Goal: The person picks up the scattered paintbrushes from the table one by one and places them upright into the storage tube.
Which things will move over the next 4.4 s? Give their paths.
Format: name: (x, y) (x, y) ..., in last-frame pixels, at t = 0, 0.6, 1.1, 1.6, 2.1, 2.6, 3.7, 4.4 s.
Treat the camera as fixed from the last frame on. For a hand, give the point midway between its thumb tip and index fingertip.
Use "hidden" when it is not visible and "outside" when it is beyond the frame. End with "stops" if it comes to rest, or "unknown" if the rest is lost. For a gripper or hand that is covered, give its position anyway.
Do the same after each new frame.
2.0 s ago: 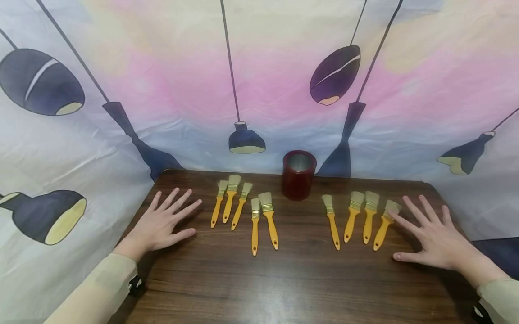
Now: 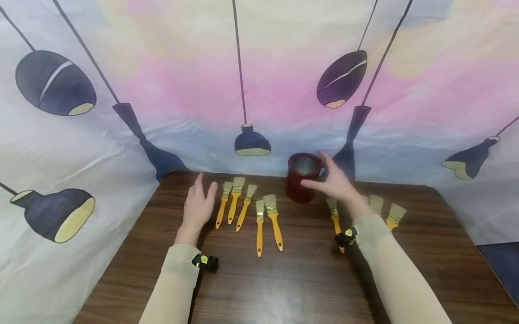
dark red storage tube: (302, 179) (307, 184) (310, 194) (310, 200) stops
yellow-handled paintbrush: (223, 203) (223, 203) (223, 203) (222, 202) (221, 199) (244, 171) (308, 182) (313, 195)
left hand: (201, 178) (209, 185) (216, 193) (216, 199) (214, 197) (239, 171) (306, 179) (304, 176)
right hand: (304, 165) (304, 171) (310, 181) (310, 188) stops

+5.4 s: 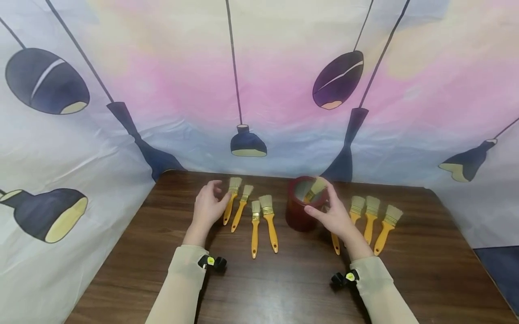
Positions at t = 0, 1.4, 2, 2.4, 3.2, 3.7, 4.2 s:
yellow-handled paintbrush: (231, 199) (225, 198) (222, 189) (220, 180) (244, 163) (276, 150) (299, 165)
left hand: (219, 188) (217, 201) (215, 191) (213, 180) (237, 164) (269, 147) (293, 163)

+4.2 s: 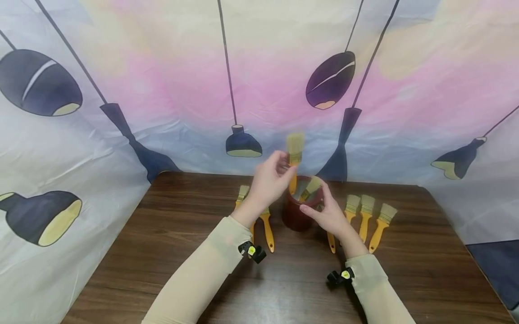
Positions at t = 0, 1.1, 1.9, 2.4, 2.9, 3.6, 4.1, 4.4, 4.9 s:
yellow-handled paintbrush: (294, 165) (303, 190) stops
yellow-handled paintbrush: (238, 204) (238, 204) (238, 204) (238, 204) (238, 204) (237, 207) (236, 206) (234, 198) (242, 182)
left hand: (288, 163) (294, 174) (283, 170) (260, 174) (235, 186) (233, 201) (231, 203) (229, 196) (237, 180)

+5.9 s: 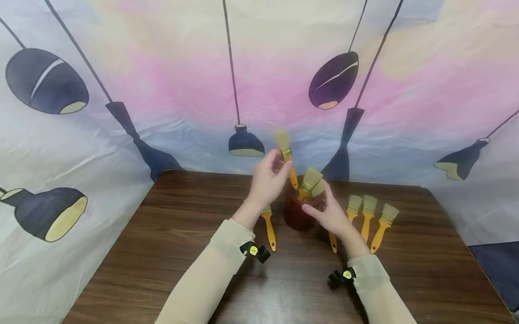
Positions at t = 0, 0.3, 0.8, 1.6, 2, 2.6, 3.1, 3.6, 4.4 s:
yellow-handled paintbrush: (289, 160) (300, 180) (302, 191) (302, 191) (302, 191) hidden hidden hidden hidden
yellow-handled paintbrush: (251, 223) (251, 223) (251, 223) (251, 223) (251, 223) (251, 223) (247, 225) (240, 220) (241, 200)
left hand: (283, 160) (295, 179) (296, 177) (290, 177) (276, 175) (248, 193) (245, 210) (239, 210) (239, 195)

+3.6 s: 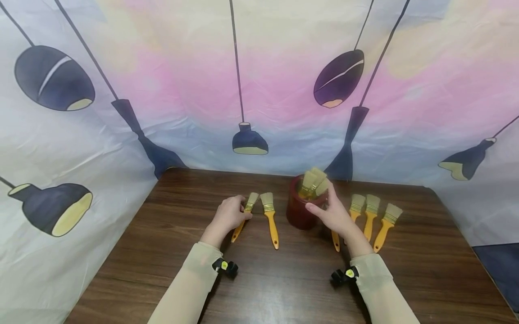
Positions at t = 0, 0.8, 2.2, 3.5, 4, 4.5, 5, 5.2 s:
yellow-handled paintbrush: (245, 217) (246, 198) (297, 160) (304, 186) hidden hidden hidden hidden
left hand: (242, 208) (242, 193) (291, 157) (293, 173) (276, 178) (259, 200) (264, 210) (264, 212)

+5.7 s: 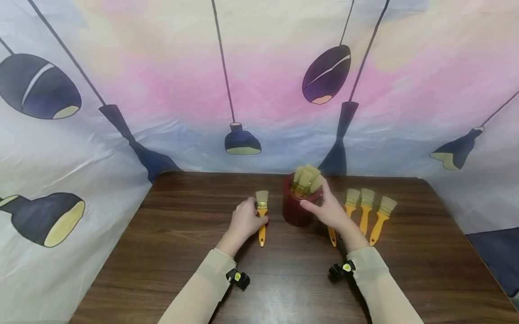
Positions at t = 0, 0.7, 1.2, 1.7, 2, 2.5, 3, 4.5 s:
dark red storage tube: (301, 201) (301, 200) (301, 199) (301, 200) (301, 200) (301, 200) (301, 200) (291, 203)
yellow-handled paintbrush: (262, 217) (259, 213) (258, 203) (252, 189) (250, 178) (262, 151) (292, 158) (289, 193)
left hand: (255, 210) (253, 208) (252, 198) (247, 187) (244, 175) (257, 148) (285, 155) (270, 181)

